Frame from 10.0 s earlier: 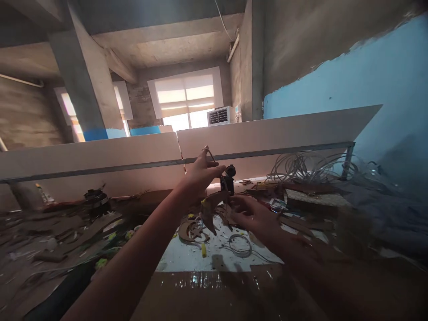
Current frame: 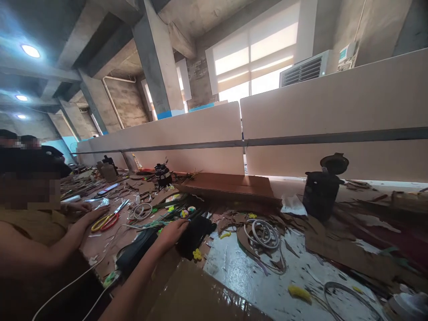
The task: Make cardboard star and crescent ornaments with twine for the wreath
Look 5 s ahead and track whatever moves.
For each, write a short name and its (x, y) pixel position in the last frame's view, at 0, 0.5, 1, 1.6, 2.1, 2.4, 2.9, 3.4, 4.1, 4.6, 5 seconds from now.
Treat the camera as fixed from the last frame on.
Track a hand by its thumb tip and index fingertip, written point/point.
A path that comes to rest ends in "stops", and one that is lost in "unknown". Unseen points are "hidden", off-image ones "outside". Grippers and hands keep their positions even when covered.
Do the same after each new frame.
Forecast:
cardboard crescent and star ornament with twine: hidden hidden hidden (376, 308) (318, 271) (309, 283) (267, 251) (247, 229) (251, 226) (221, 216) (210, 216)
coiled white cable: (265, 235) (265, 235) (265, 235) (265, 235) (265, 235) (265, 235) (265, 235) (265, 235) (265, 235) (265, 235) (259, 228)
left hand: (188, 223)/(191, 223) (190, 219)/(192, 214) (365, 273)/(376, 270) (359, 268)/(346, 258) (318, 245)/(314, 237) (319, 247)/(313, 234) (277, 230)/(275, 226) (267, 214)/(268, 213) (265, 208)/(266, 208) (237, 198)/(235, 196) (222, 196)/(222, 194)

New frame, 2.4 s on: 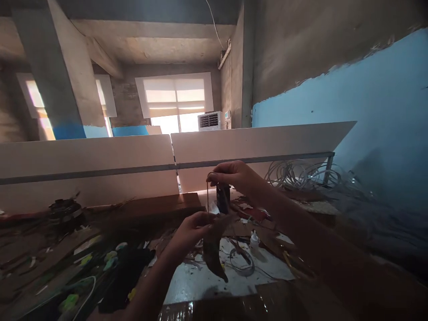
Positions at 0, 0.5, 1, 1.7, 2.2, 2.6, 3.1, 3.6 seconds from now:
cardboard crescent and star ornament with twine: (213, 244) (196, 243) (184, 237) (187, 235) (162, 236) (152, 240) (164, 233) (185, 242)
coiled white cable: (198, 235) (198, 235) (198, 235) (198, 235) (198, 235) (193, 238) (214, 225) (225, 222)
left hand: (218, 225)/(217, 221) (202, 228)/(201, 227) (196, 221)/(198, 221) (195, 216)/(196, 218) (174, 215)/(173, 214) (162, 216)/(162, 216) (177, 211)/(177, 212) (195, 222)/(198, 217)
right hand: (208, 177)/(207, 182) (206, 180)/(206, 184) (207, 185)/(206, 189) (207, 207)/(203, 208) (222, 222)/(218, 216) (196, 252)/(194, 248) (217, 233)/(213, 235) (231, 249)/(222, 244)

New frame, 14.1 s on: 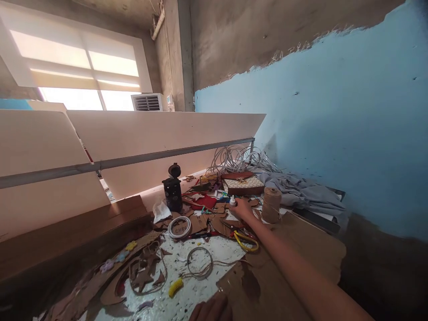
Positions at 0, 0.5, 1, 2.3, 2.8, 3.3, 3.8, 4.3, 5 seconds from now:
thin grey wire ring: (199, 261) (199, 261) (199, 261) (199, 261) (199, 261) (199, 261) (204, 253) (225, 214) (230, 219)
yellow pipe cleaner: (175, 286) (175, 286) (175, 286) (175, 286) (175, 286) (178, 285) (182, 284) (183, 279) (192, 275)
right hand: (230, 206)/(233, 205) (229, 205)/(233, 204) (240, 219)/(239, 211) outside/(267, 315) unknown

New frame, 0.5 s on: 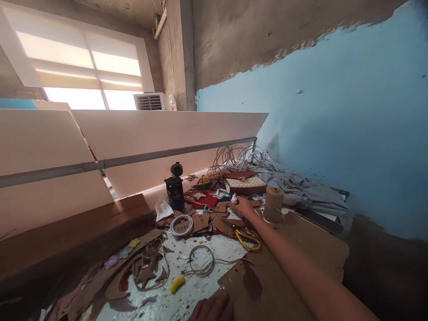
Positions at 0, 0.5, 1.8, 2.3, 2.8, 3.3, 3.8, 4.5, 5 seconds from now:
thin grey wire ring: (201, 259) (201, 259) (201, 259) (201, 259) (201, 259) (205, 251) (226, 213) (232, 218) (232, 218)
yellow pipe cleaner: (178, 284) (178, 284) (178, 284) (178, 284) (179, 282) (184, 281) (185, 276) (194, 272) (201, 275)
right hand: (231, 204)/(234, 203) (242, 218)/(241, 210) outside/(268, 313) unknown

